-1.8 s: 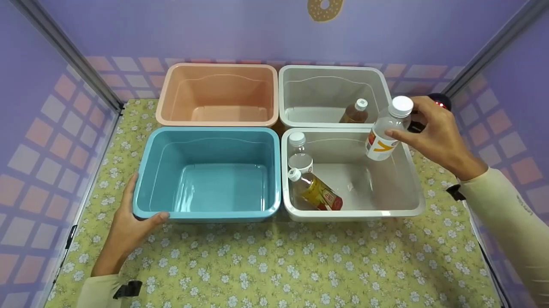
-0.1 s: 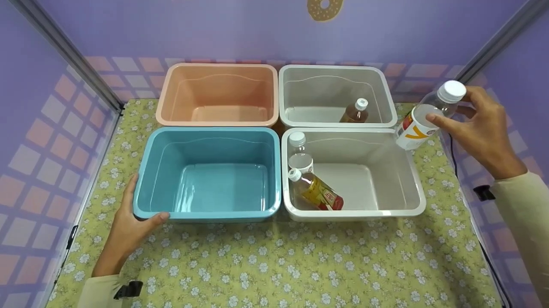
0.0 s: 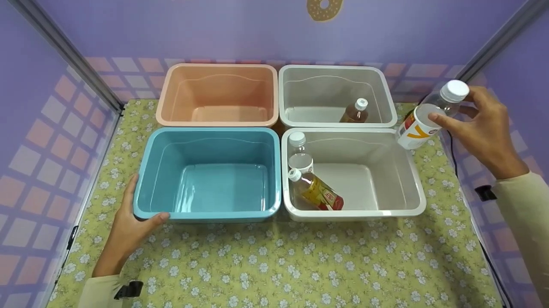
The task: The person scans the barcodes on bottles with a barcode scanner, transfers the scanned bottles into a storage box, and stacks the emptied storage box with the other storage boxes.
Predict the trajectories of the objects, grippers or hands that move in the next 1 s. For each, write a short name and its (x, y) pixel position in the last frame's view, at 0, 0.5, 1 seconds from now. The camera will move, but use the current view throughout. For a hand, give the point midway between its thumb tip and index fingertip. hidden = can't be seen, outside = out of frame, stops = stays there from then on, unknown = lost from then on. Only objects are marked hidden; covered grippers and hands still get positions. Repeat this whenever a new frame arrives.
clear bottle with white and orange V label: (430, 116) (437, 115) (443, 117)
right hand: (435, 103) (443, 101) (449, 102)

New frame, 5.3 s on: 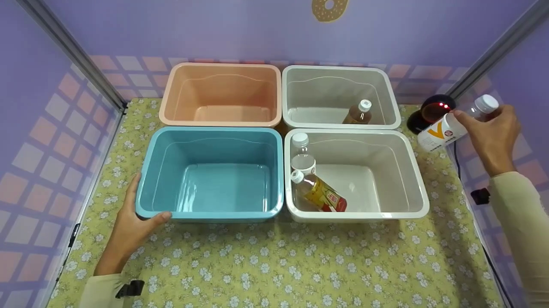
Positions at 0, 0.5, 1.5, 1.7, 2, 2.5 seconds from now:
clear bottle with white and orange V label: (452, 125) (449, 120) (445, 110) (446, 108) (445, 107) (440, 105)
right hand: (464, 108) (462, 103) (458, 93) (458, 91) (456, 90) (453, 87)

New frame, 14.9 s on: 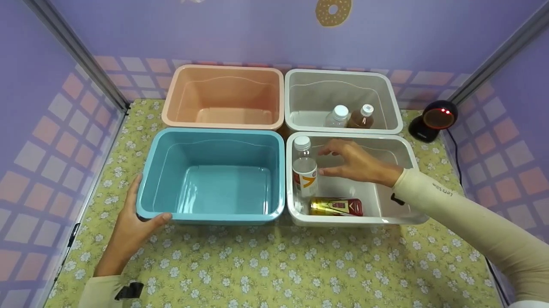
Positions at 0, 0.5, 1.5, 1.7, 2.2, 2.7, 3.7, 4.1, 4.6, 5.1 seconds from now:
tea bottle with yellow and red label: (331, 207) (331, 207) (331, 207) (331, 207) (331, 207) (331, 207) (334, 204) (339, 201) (343, 190) (346, 187)
right hand: (316, 161) (314, 171) (315, 181) (315, 183) (315, 191) (316, 196) (321, 203) (326, 196) (330, 184) (332, 178)

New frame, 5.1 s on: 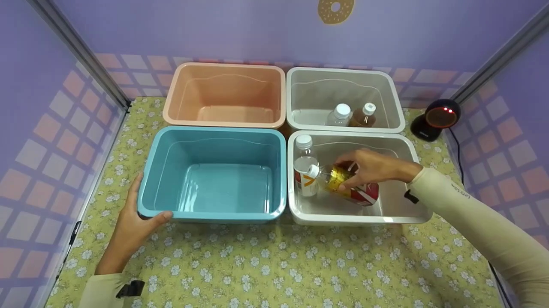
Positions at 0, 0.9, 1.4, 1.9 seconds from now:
tea bottle with yellow and red label: (347, 186) (351, 178) (359, 169) (371, 153)
right hand: (334, 177) (342, 167) (349, 156) (363, 139)

